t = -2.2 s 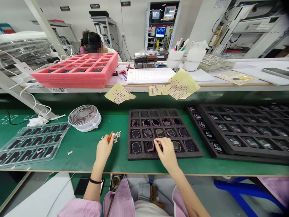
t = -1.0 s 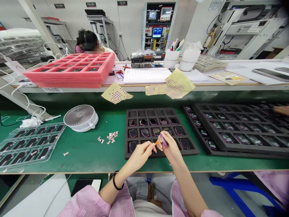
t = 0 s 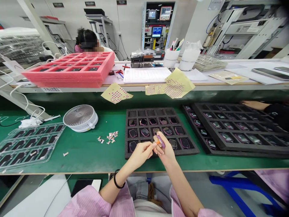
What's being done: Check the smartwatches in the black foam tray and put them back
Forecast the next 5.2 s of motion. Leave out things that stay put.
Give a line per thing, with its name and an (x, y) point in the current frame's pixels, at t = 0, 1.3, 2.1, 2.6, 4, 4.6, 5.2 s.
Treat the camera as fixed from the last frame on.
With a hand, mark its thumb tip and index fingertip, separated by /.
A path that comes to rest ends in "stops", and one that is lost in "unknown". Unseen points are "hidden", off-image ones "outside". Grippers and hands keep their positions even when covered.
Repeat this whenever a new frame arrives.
orange stick tool: (158, 143) (113, 137) (145, 140) (162, 144) (124, 134) (121, 131) (165, 141)
purple smartwatch: (173, 144) (173, 144) (173, 138) (167, 140) (176, 139) (173, 143) (173, 143)
purple smartwatch: (185, 143) (185, 143) (185, 143) (185, 143) hidden (185, 141) (170, 140)
left hand: (156, 144)/(155, 154) (116, 137)/(115, 140) (147, 142)/(149, 139) (159, 145)/(160, 155) (129, 134)/(126, 140) (122, 133)/(122, 133) (163, 143)/(163, 152)
right hand: (158, 133)/(159, 139) (157, 142)/(156, 143) (168, 137)/(171, 136) (165, 133)/(165, 136) (173, 134)/(174, 135) (181, 137)/(185, 141) (168, 131)/(168, 134)

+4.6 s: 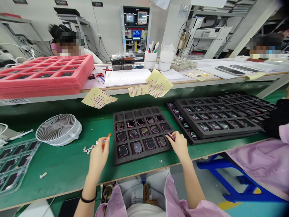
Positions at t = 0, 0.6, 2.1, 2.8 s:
orange stick tool: (107, 139) (151, 141) (122, 143) (87, 149)
purple smartwatch: (171, 137) (156, 139) (166, 136) (171, 137)
left hand: (109, 140)/(109, 141) (150, 144)/(151, 153) (127, 141)/(124, 149) (93, 147)/(92, 149)
right hand: (167, 134)/(171, 137) (153, 131)/(154, 134) (164, 132)/(164, 132) (147, 158)/(142, 139)

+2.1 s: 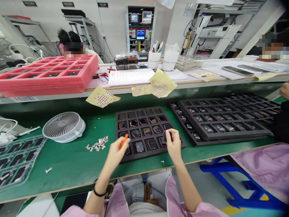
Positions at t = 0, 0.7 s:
orange stick tool: (124, 142) (90, 146)
left hand: (129, 140)/(126, 148) (96, 144)/(95, 147)
right hand: (166, 133)/(166, 133) (149, 157)/(144, 139)

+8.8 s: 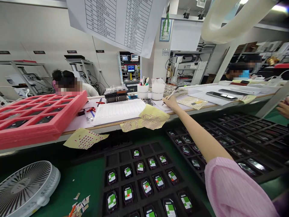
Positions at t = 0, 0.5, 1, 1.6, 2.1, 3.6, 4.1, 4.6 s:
orange stick tool: hidden hidden hidden outside (142, 150) hidden (138, 163) (134, 170)
purple smartwatch with lit screen: (136, 153) (136, 153) (136, 153) (136, 153) (136, 153) (135, 155) (131, 165) (127, 177)
purple smartwatch with lit screen: (112, 177) (112, 177) (112, 177) (112, 177) (112, 177) (115, 177) (112, 174) (116, 183)
right hand: (164, 100)/(165, 103) (159, 98)/(161, 101) (168, 97)/(166, 90) outside/(134, 205) (139, 156)/(137, 157) (137, 151)/(133, 150) (131, 167)/(129, 159) (128, 175)/(124, 169)

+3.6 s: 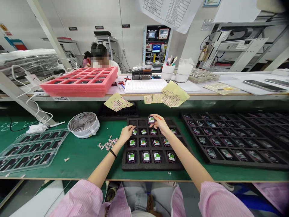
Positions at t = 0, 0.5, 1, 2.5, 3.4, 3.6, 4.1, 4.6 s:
orange stick tool: hidden (154, 123) (150, 125) stops
purple smartwatch with lit screen: (151, 120) (147, 124) (144, 129) stops
left hand: (134, 128)/(136, 128) (136, 132)/(136, 124) (136, 130)/(137, 126) (139, 135)/(136, 125) (136, 131)/(135, 124) (135, 129)/(135, 124) (133, 128)/(135, 125) (137, 132)/(135, 124)
right hand: (154, 116)/(150, 116) (148, 123)/(147, 120) (145, 127)/(143, 125) (145, 127)/(143, 126) (143, 131)/(141, 125) (143, 131)/(141, 125) (144, 129)/(142, 126) (142, 131)/(141, 126)

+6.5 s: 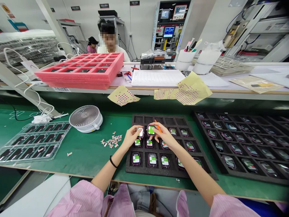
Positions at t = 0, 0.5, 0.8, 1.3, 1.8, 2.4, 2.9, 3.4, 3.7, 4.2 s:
purple smartwatch with lit screen: (140, 132) (139, 131) (141, 132) (143, 130) (141, 131) (139, 132) (141, 130) (142, 130) (146, 133) (147, 134)
left hand: (143, 129)/(143, 128) (143, 129)/(142, 128) (145, 132)/(144, 129) (143, 131)/(144, 123) (142, 129)/(144, 126) (142, 128)/(143, 128) (146, 133)/(144, 124) (144, 131)/(144, 124) (149, 138)/(149, 126) (146, 138)/(150, 128)
right hand: (152, 128)/(150, 125) (151, 130)/(150, 125) (153, 127)/(154, 127) (150, 133)/(151, 124) (150, 132)/(152, 125) (152, 130)/(151, 125) (153, 128)/(152, 125) (154, 126)/(152, 124) (151, 127)/(149, 127) (146, 134)/(146, 128)

